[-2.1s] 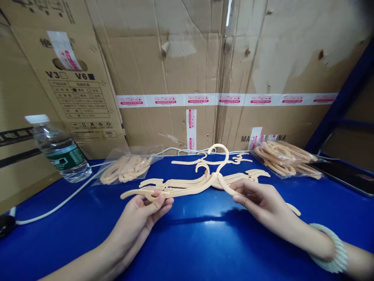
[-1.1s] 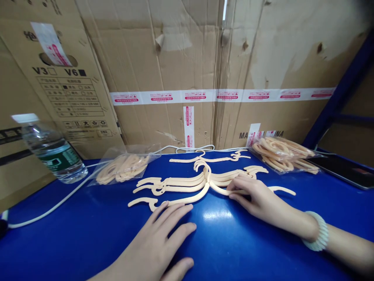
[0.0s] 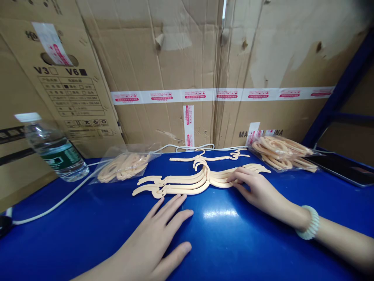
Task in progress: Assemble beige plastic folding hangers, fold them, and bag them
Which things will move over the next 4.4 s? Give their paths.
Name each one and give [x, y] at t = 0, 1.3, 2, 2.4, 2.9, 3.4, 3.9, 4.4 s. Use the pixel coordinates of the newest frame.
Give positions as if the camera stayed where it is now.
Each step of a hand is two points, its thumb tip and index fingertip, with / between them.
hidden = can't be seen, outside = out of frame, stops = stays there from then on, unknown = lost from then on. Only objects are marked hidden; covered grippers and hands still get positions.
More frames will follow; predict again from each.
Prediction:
left hand: [188, 242]/[195, 214] [188, 244]/[196, 221] [187, 239]/[196, 221] [187, 236]/[196, 220] [186, 240]/[195, 220] [182, 240]/[195, 223] [183, 235]/[196, 224] [184, 239]/[198, 231]
right hand: [235, 182]/[229, 185] [230, 199]/[222, 202] [229, 199]/[223, 202] [230, 198]/[222, 201] [230, 199]/[221, 201] [230, 199]/[221, 202] [236, 162]/[232, 164] [229, 155]/[229, 150]

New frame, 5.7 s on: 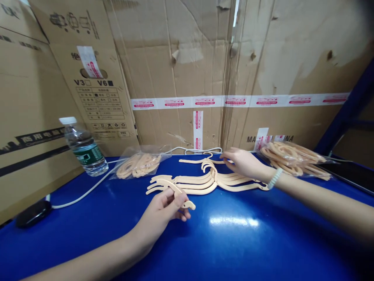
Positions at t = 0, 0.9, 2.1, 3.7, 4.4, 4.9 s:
beige plastic folding hanger: [207, 160] [215, 173] [221, 172] [225, 177] [223, 186] [217, 175]
beige plastic hanger end piece: [175, 190] [161, 177] [159, 179] [164, 179] [163, 186] [154, 186]
left hand: [189, 193]/[188, 203] [177, 178]/[173, 184] [176, 178]/[177, 183] [176, 178]/[176, 185] [178, 186]/[173, 190] [175, 182]/[168, 188]
right hand: [225, 161]/[221, 161] [244, 176]/[243, 175] [246, 189]/[239, 181] [248, 189]/[244, 182] [249, 196]/[246, 189] [244, 197]/[240, 186]

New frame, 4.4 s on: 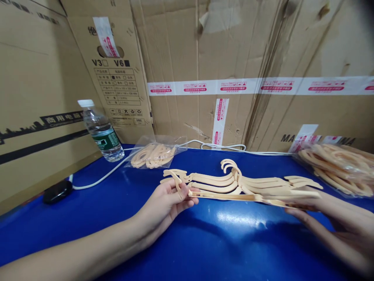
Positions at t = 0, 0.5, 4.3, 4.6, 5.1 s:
beige plastic folding hanger: [258, 198] [252, 183] [238, 171] stops
beige plastic hanger end piece: [178, 183] [168, 183] [182, 169] stops
left hand: [195, 186]/[190, 191] [195, 185]/[184, 188] [247, 278]/[274, 267] [208, 224]/[224, 210] [204, 207]/[212, 206]
right hand: [291, 214]/[287, 205] [284, 215]/[278, 199] [268, 206]/[261, 205] [286, 187]/[274, 182] [280, 188]/[270, 182]

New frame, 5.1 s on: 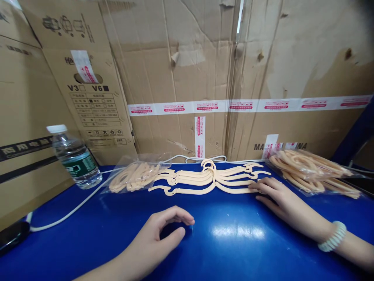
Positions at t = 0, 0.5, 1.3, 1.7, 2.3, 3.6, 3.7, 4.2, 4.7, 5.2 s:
beige plastic folding hanger: [215, 183] [222, 186] [227, 176] [215, 193] [213, 197] [218, 259] [219, 258] [224, 240] [226, 239] [226, 247]
beige plastic hanger end piece: [164, 189] [168, 186] [162, 194] [186, 204] [179, 210] hidden hidden hidden hidden hidden
left hand: [186, 229]/[194, 226] [185, 228]/[191, 217] [178, 207]/[168, 184] [184, 220]/[182, 190] [183, 212]/[189, 203] [196, 223]/[180, 216] [196, 227]/[183, 224] outside/[218, 232] outside/[221, 233] outside/[219, 233]
right hand: [256, 196]/[248, 190] [261, 198]/[263, 203] [266, 199]/[260, 196] [260, 215]/[252, 211] [280, 212]/[252, 198] [249, 268]/[230, 254] [252, 273]/[229, 245] [253, 274]/[229, 233] outside/[233, 235] outside/[231, 253]

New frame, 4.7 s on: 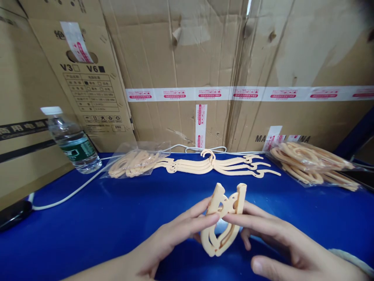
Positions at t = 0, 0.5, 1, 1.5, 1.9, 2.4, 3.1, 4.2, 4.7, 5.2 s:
beige plastic folding hanger: [222, 220] [221, 229] [224, 226] [227, 240] [221, 244] [220, 237] [210, 224] [204, 204] stops
left hand: outside/[217, 215] outside/[215, 215] outside/[216, 215] [213, 267]/[227, 251] [211, 252]/[217, 251] [209, 248]/[216, 247] [193, 251]/[207, 222] [180, 225]/[192, 213] [179, 220]/[191, 206] [175, 211]/[184, 199]
right hand: [253, 263]/[229, 218] [253, 268]/[226, 234] [254, 262]/[225, 229] outside/[227, 213] [245, 279]/[219, 218] [238, 256]/[215, 210] [240, 248]/[215, 220] [250, 193]/[242, 170] [252, 185]/[244, 178] [254, 182]/[252, 183]

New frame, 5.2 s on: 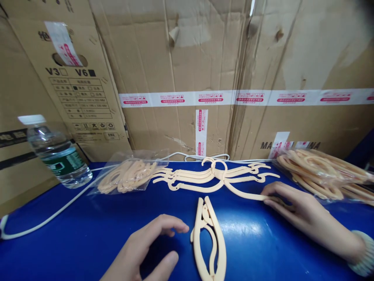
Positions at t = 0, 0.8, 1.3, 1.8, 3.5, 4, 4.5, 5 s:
beige plastic folding hanger: [224, 182] [216, 193] [216, 202] [215, 200] [228, 280] outside outside [249, 242]
left hand: [172, 246]/[184, 227] [174, 235]/[171, 192] [174, 217]/[179, 209] [174, 217]/[179, 210] outside/[210, 254] [201, 271]/[215, 252] outside/[220, 251] outside/[218, 276]
right hand: [265, 201]/[262, 200] [274, 221]/[263, 208] [293, 222]/[267, 203] [287, 220]/[265, 204] outside/[245, 247] outside/[244, 264] outside/[248, 266] [259, 257]/[239, 211]

